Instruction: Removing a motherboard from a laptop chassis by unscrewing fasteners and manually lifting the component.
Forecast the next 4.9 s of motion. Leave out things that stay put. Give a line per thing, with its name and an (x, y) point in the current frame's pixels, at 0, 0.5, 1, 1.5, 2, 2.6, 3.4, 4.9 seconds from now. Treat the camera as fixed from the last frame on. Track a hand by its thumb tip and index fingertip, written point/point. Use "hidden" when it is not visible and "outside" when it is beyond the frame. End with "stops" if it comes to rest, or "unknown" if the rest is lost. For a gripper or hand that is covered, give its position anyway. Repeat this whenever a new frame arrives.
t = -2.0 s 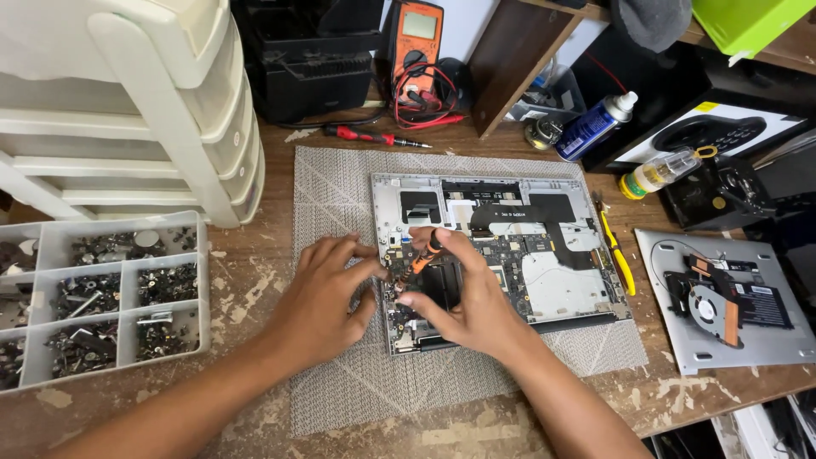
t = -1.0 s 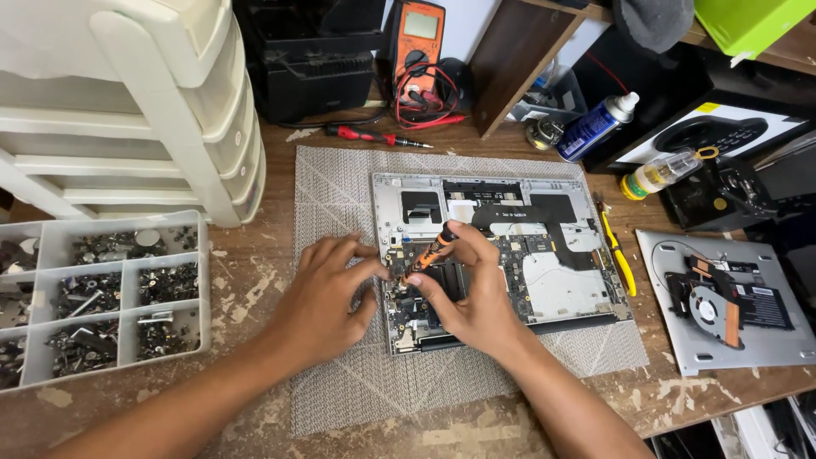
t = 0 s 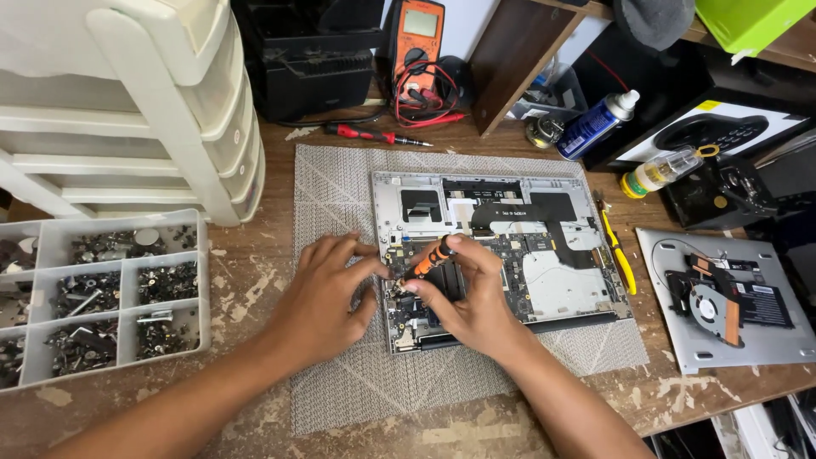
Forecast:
orange and black precision screwdriver: (430, 260) (427, 269) (427, 270) (422, 269) stops
right hand: (416, 283)/(445, 239) (412, 288)/(441, 256) (413, 288)/(439, 255) (410, 290)/(436, 258) (407, 291)/(424, 259) (404, 289)/(429, 255) (407, 294)/(432, 262) (404, 291)/(433, 253)

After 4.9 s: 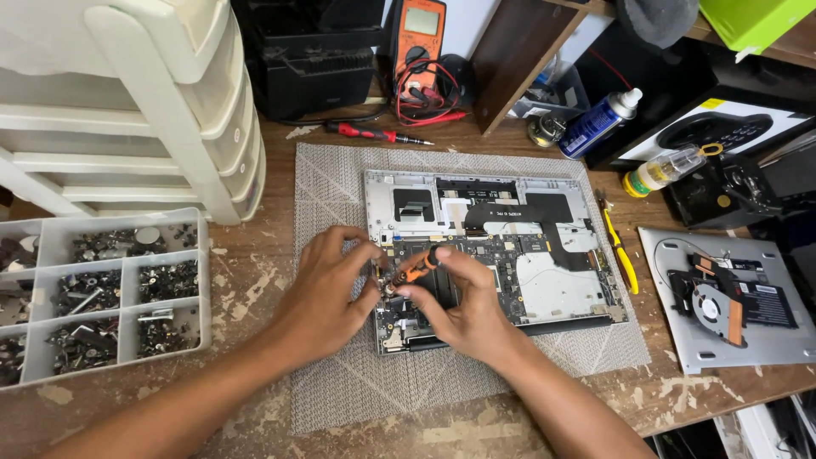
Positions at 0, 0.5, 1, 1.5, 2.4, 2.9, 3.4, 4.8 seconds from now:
orange and black precision screwdriver: (417, 268) (417, 267) (415, 270) (412, 276) (447, 242) (449, 240) (467, 233) (381, 223)
left hand: (369, 286)/(380, 266) (368, 288)/(378, 271) (367, 286)/(379, 269) (368, 287)/(378, 268) (375, 299)/(383, 277) (385, 294)/(389, 288) (380, 283)/(385, 282) (361, 267)/(363, 252)
right hand: (405, 290)/(434, 252) (408, 287)/(437, 250) (415, 294)/(435, 253) (392, 302)/(427, 262) (439, 263)/(496, 210) (441, 261)/(500, 212) (447, 253)/(514, 204) (473, 236)/(488, 198)

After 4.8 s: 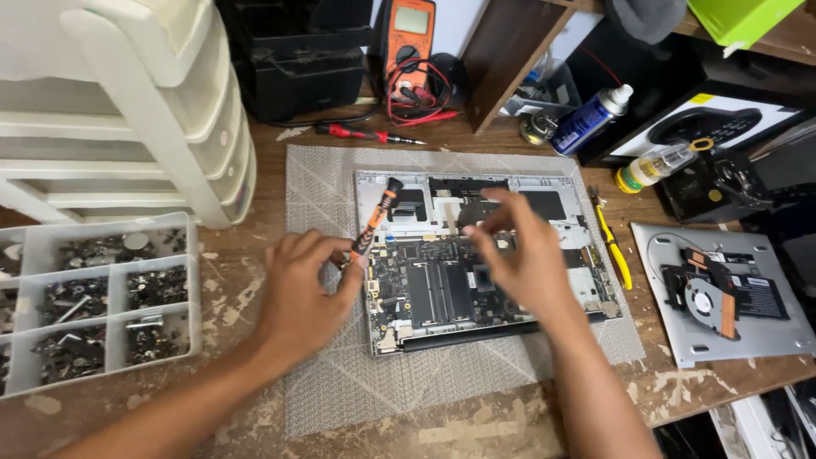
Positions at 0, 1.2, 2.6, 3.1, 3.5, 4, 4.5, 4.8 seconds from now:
orange and black precision screwdriver: (374, 223) (351, 247) hidden hidden hidden hidden hidden hidden
laptop motherboard: (439, 286) (472, 282) (458, 260) (453, 244) (383, 266) (356, 265) (360, 269) (362, 271)
open silver laptop chassis: (485, 258) (485, 258) (485, 258) (485, 258) (485, 258) (498, 259) (497, 234) (496, 215)
left hand: (354, 268)/(356, 252) (348, 281)/(362, 240) (332, 270)/(339, 277) (352, 306)/(351, 256) (361, 312)/(372, 272) (339, 268)/(321, 231) (342, 267)/(324, 238) (348, 274)/(328, 243)
right hand: (467, 236)/(480, 197) (538, 249)/(512, 222) (540, 234)/(528, 202) (531, 234)/(520, 196) (475, 286)/(465, 241) (514, 356)/(469, 271) (499, 325)/(472, 285) (497, 304)/(473, 289)

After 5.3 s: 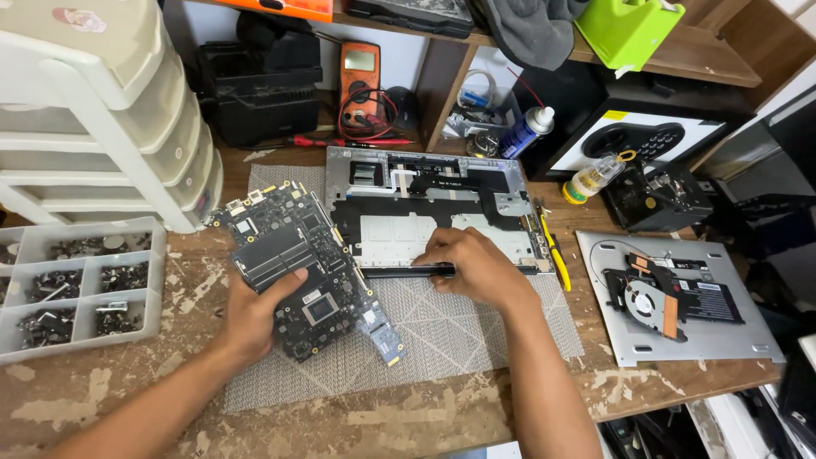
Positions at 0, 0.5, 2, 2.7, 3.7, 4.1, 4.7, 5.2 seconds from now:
laptop motherboard: (296, 266) (320, 268) (312, 261) (328, 270) (325, 281) (328, 284) (334, 292) (331, 303)
gray cloth with black trim: (533, 31) (533, 31) (533, 31) (533, 31) (474, 333) (413, 307) (418, 308) (392, 318)
left hand: (295, 275)/(283, 248) (336, 278)/(328, 260) (258, 247)/(354, 231) (276, 243)/(365, 248) (279, 242)/(358, 241) (296, 248)/(365, 268) (305, 246)/(380, 265) (306, 252)/(363, 271)
right hand: (433, 285)/(412, 268) (413, 256)/(401, 254) (338, 320)/(341, 304) (548, 21)/(552, 26) (452, 272)/(446, 251) (378, 244)/(379, 233) (398, 248)/(392, 234) (355, 249)/(343, 234)

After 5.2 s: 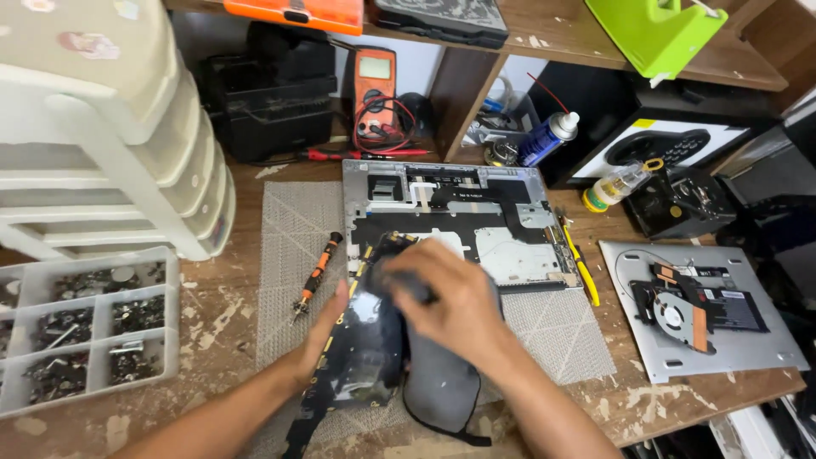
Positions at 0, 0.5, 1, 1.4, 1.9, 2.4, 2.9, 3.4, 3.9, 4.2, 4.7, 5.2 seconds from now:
laptop motherboard: (363, 334) (350, 348) (356, 325) (357, 323) (355, 338) (347, 341) (352, 337) (365, 293) (350, 304) (350, 303) (359, 298) (373, 302)
gray cloth with black trim: (444, 361) (420, 363) (415, 340) (414, 344) (422, 371) (411, 374) (431, 385) (440, 396) (453, 371) (463, 371) (476, 360) (471, 355)
left hand: (338, 282)/(393, 296) (331, 283)/(347, 282) (368, 269)/(414, 290) (343, 278)/(379, 277) (351, 264)/(415, 273) (344, 263)/(410, 293) (354, 271)/(394, 287) (333, 273)/(392, 295) (317, 266)/(381, 260) (306, 265)/(373, 258) (291, 264)/(325, 272) (329, 275)/(342, 311)
right hand: (396, 283)/(385, 268) (359, 279)/(349, 264) (409, 234)/(405, 225) (403, 244)/(401, 236) (364, 295)/(352, 285) (353, 285)/(347, 278) (349, 316)/(342, 310) (338, 347)/(333, 347) (414, 304)/(405, 293) (435, 311)/(425, 298) (444, 282)/(439, 271) (458, 272)/(455, 254)

